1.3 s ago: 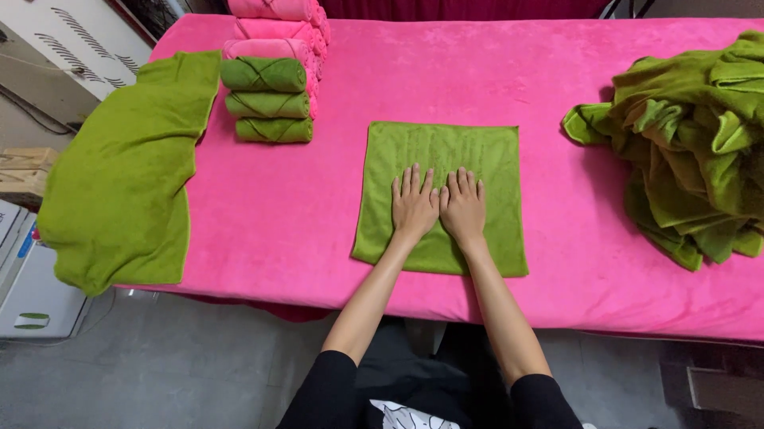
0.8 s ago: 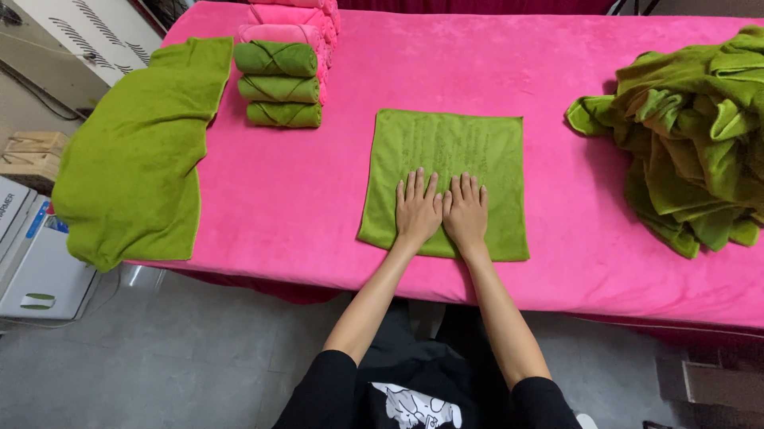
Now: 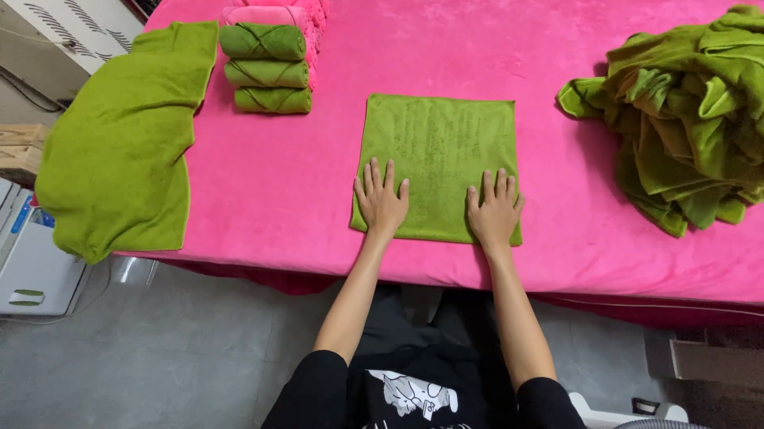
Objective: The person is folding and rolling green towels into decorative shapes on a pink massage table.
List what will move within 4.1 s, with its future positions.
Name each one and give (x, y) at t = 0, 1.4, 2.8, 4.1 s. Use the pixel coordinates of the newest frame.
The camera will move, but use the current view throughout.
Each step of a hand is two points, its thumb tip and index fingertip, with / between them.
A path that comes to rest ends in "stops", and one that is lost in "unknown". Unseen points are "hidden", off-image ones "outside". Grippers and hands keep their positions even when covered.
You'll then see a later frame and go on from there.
left hand: (408, 180)/(390, 162) (403, 219)/(384, 197) (519, 247)/(523, 212) (535, 241)/(528, 208)
right hand: (471, 187)/(486, 172) (477, 226)/(496, 207) (476, 241)/(483, 210) (388, 251)/(374, 211)

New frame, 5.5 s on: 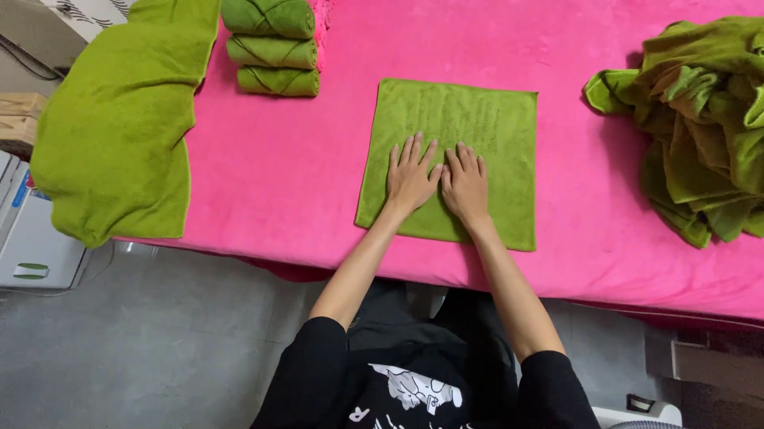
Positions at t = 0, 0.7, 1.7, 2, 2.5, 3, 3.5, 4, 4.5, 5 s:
left hand: (441, 166)/(436, 141) (427, 153)/(424, 128) (404, 97)/(400, 78) (389, 92)/(382, 77) (396, 89)/(387, 78) (396, 74)/(392, 75) (391, 72)/(388, 73) (389, 70)/(385, 77) (394, 63)/(391, 69) (401, 62)/(398, 67)
right hand: (441, 167)/(446, 150) (457, 157)/(463, 137) (486, 108)/(506, 93) (452, 115)/(464, 93) (426, 78)/(443, 63) (429, 71)/(443, 61) (434, 73)/(445, 59) (447, 90)/(445, 99) (412, 101)/(407, 112) (357, 145)/(352, 155)

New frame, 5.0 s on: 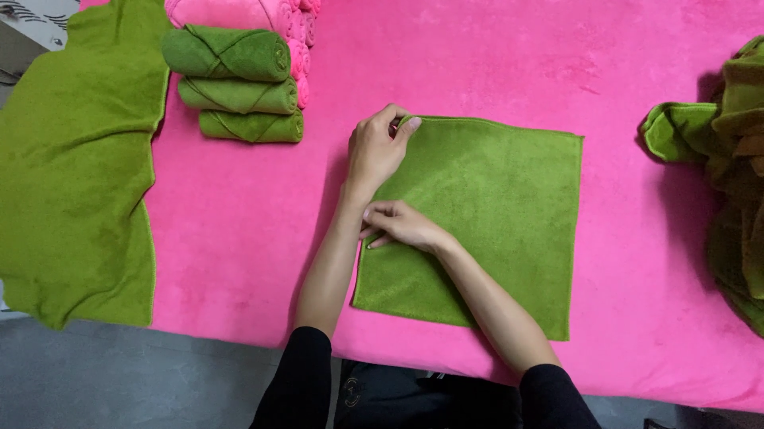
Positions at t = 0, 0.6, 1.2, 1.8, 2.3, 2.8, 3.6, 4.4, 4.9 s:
left hand: (413, 122)/(409, 125) (417, 123)/(412, 125) (425, 127)/(419, 129) (428, 127)/(422, 130) (430, 126)/(423, 130) (437, 130)/(427, 133) (444, 142)/(440, 142) (473, 183)/(472, 179) (486, 220)/(486, 219)
right hand: (360, 215)/(354, 223) (384, 188)/(374, 202) (411, 167)/(401, 180) (371, 227)/(366, 241) (362, 223)/(351, 229) (405, 182)/(395, 189) (454, 147)/(441, 158) (518, 118)/(509, 115) (520, 114)/(511, 110)

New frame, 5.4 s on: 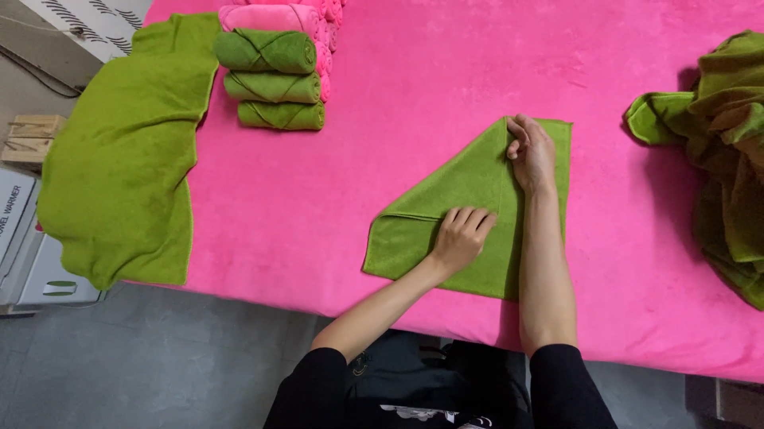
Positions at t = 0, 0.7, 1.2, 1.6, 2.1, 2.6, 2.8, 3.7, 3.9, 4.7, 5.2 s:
left hand: (490, 219)/(494, 219) (491, 226)/(493, 224) (477, 193)/(470, 171) (478, 190)/(469, 159) (477, 188)/(474, 156) (416, 214)/(415, 189) (392, 209)/(395, 196) (478, 228)/(474, 211) (494, 223)/(491, 208) (490, 224)/(487, 217) (491, 228)/(488, 223)
right hand: (526, 119)/(520, 115) (460, 156)/(461, 144) (478, 149)/(495, 126) (470, 152)/(501, 120) (488, 145)/(512, 124) (488, 140)/(509, 121) (489, 140)/(509, 122) (503, 128)/(510, 122) (515, 126)/(511, 127) (511, 127)/(511, 121) (504, 130)/(512, 116)

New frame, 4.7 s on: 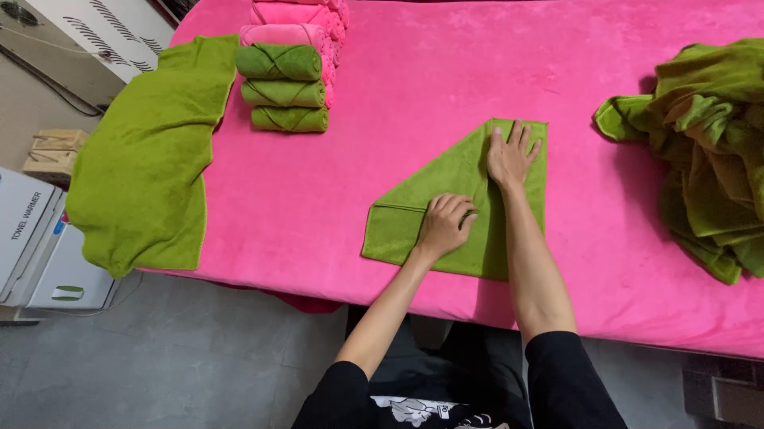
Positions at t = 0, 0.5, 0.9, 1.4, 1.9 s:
left hand: (477, 214)/(474, 207) (478, 216)/(475, 212) (478, 217)/(476, 210) (478, 211)/(470, 199) (402, 209)/(383, 181)
right hand: (494, 129)/(494, 125) (488, 132)/(495, 120) (485, 133)/(495, 121) (483, 134)/(496, 121) (478, 134)/(495, 119)

